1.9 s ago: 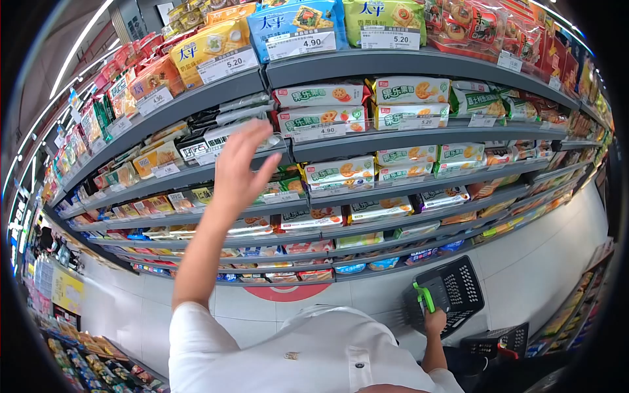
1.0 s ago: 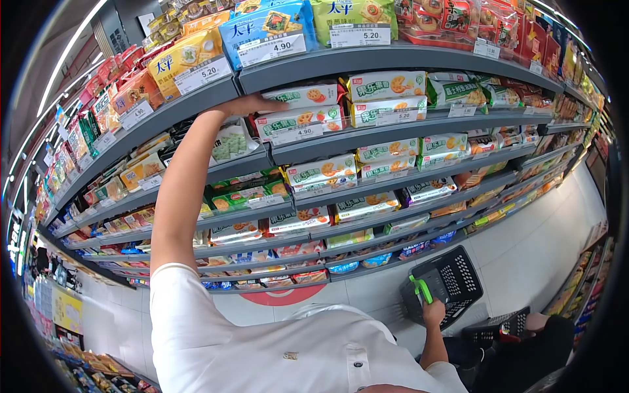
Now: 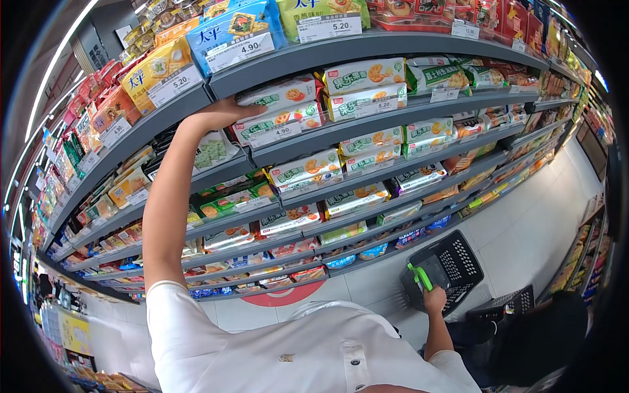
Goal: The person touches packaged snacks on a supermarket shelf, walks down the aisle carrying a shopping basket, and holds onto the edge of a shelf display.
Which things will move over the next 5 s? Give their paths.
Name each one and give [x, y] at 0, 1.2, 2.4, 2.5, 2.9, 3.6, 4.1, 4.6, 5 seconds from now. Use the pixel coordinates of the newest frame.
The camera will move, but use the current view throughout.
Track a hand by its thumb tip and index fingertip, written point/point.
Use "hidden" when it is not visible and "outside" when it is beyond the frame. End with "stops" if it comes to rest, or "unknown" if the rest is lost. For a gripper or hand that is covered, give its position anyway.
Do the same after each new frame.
black shopping basket with green handle: [442, 273] [434, 273] [450, 267] [452, 267] [463, 261] [480, 249] [487, 233] [504, 221] [522, 212]
left hand: [263, 110]/[250, 88] [183, 142]/[180, 141] [184, 138]/[175, 125] [191, 163]/[186, 145] [342, 276]/[339, 272] [330, 299]/[326, 299] [370, 258]/[367, 258] [382, 252]/[376, 253] [419, 239]/[416, 242]
right hand: [426, 288]/[432, 291] [426, 288]/[431, 288] [429, 285]/[435, 287] [431, 284]/[436, 286] [440, 278]/[445, 280] [460, 264]/[464, 267] [471, 256]/[475, 259] [489, 242]/[492, 244] [511, 227]/[512, 229]

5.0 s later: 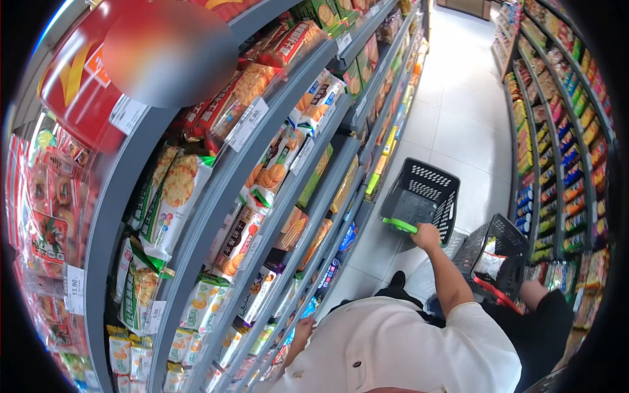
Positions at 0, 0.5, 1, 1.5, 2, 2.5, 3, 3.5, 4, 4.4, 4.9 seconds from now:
black shopping basket with green handle: [421, 200] [435, 165] [433, 139] [431, 116] [443, 101] [454, 88] [456, 81] [453, 72] [447, 57] [445, 52] [451, 45]
left hand: [314, 320]/[315, 321] [340, 291]/[337, 293] [360, 239]/[359, 243] [363, 206]/[362, 211] [383, 186]/[384, 191] [414, 156]/[411, 162] [421, 151]/[416, 158] [421, 125]/[416, 132] [420, 93]/[416, 99] [417, 94]/[415, 101] [437, 83]/[434, 89]
right hand: [412, 234]/[418, 231] [428, 193]/[433, 190] [432, 168]/[438, 166] [435, 144]/[439, 144] [440, 120]/[445, 122] [448, 106]/[451, 106] [451, 97]/[453, 97] [452, 87]/[452, 88] [446, 69]/[449, 71] [446, 62]/[448, 64] [448, 54]/[450, 56]

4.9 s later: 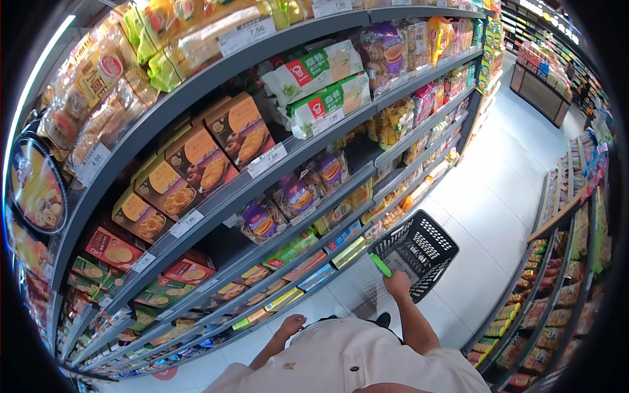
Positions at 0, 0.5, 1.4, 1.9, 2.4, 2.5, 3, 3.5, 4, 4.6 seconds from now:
black shopping basket with green handle: [415, 254] [430, 241] [421, 248] [424, 246] [423, 247] [422, 246] [421, 245] [424, 243] [427, 242] [435, 239]
left hand: [307, 319]/[305, 318] [311, 323]/[307, 323] [296, 323]/[295, 322] [301, 310]/[301, 310] [306, 277]/[312, 246] [358, 364]/[390, 340] [429, 375]/[472, 363] [414, 328]/[444, 303] [336, 298]/[336, 287] [318, 319]/[313, 313]
right hand: [386, 276]/[392, 276] [405, 261]/[410, 260] [394, 270]/[399, 269] [399, 267]/[405, 266] [400, 267]/[405, 267] [400, 269]/[405, 268] [400, 267]/[405, 266] [401, 266]/[405, 266] [401, 263]/[405, 263] [404, 260]/[407, 259]

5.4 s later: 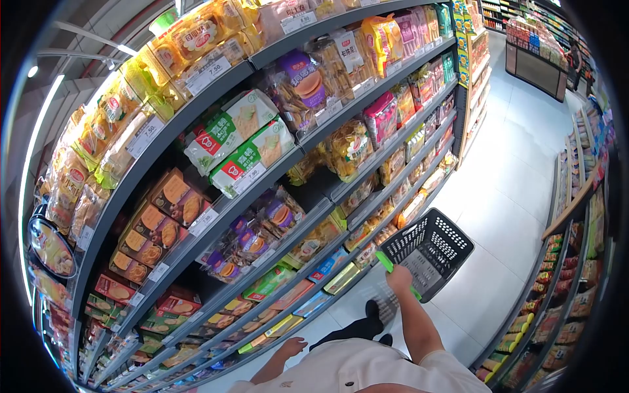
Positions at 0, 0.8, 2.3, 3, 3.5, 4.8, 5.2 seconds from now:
black shopping basket with green handle: [428, 254] [434, 217] [476, 178] [482, 176] [479, 174] [457, 211] [459, 211]
left hand: [308, 343]/[304, 340] [347, 276]/[346, 276] [396, 247]/[390, 250] [402, 249]/[399, 250] [392, 280]/[391, 280] [370, 322]/[370, 317] [368, 330]/[365, 326]
right hand: [388, 272]/[394, 271] [413, 246]/[420, 247] [454, 203]/[457, 205] [459, 197]/[461, 199] [457, 200]/[460, 200] [441, 235]/[445, 235] [440, 237]/[444, 235]

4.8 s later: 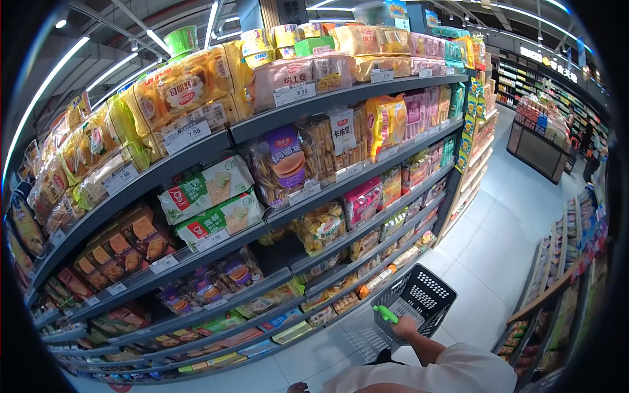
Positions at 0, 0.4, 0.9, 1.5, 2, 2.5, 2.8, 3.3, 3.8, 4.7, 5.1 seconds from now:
black shopping basket with green handle: [415, 304] [418, 303] [422, 299] [426, 296] [420, 299] [416, 305] [415, 306] [410, 305] [413, 303] [425, 293] [426, 288]
left hand: [307, 383]/[308, 378] [302, 390]/[301, 386] [325, 380]/[321, 381] [329, 382]/[324, 384] [326, 386]/[322, 387] [322, 386]/[319, 388] [319, 385]/[316, 386] [318, 389]/[318, 389] [318, 387]/[316, 388] [335, 384]/[329, 383] [361, 387]/[357, 386]

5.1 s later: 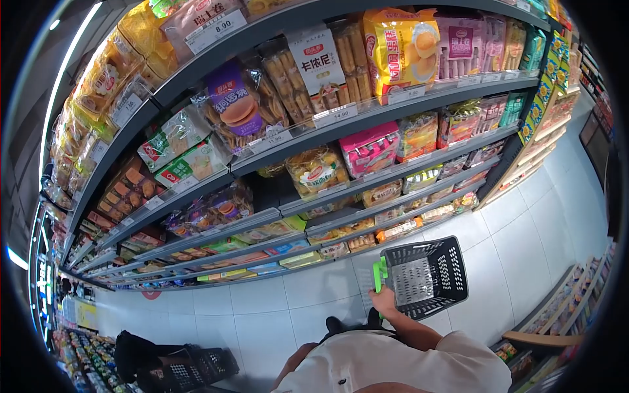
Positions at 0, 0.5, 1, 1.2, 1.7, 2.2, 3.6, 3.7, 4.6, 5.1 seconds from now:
black shopping basket with green handle: [423, 277] [419, 280] [402, 292] [389, 298] [351, 311] [331, 316] [246, 312] [243, 311] [220, 300] hidden
left hand: [315, 347]/[315, 343] [317, 353]/[317, 350] [295, 365]/[297, 364] [285, 370]/[287, 369] outside [252, 384]/[256, 384] [198, 356]/[202, 357] [192, 355]/[196, 355] [177, 351]/[182, 353] [149, 324]/[153, 326]
right hand: [370, 291]/[377, 292] [372, 291]/[377, 292] [372, 288]/[376, 289] [370, 290]/[373, 293] [345, 310]/[353, 307] [323, 312]/[328, 313] [242, 297]/[244, 299] [239, 297]/[240, 299] [215, 292]/[218, 293] [191, 285]/[195, 287]

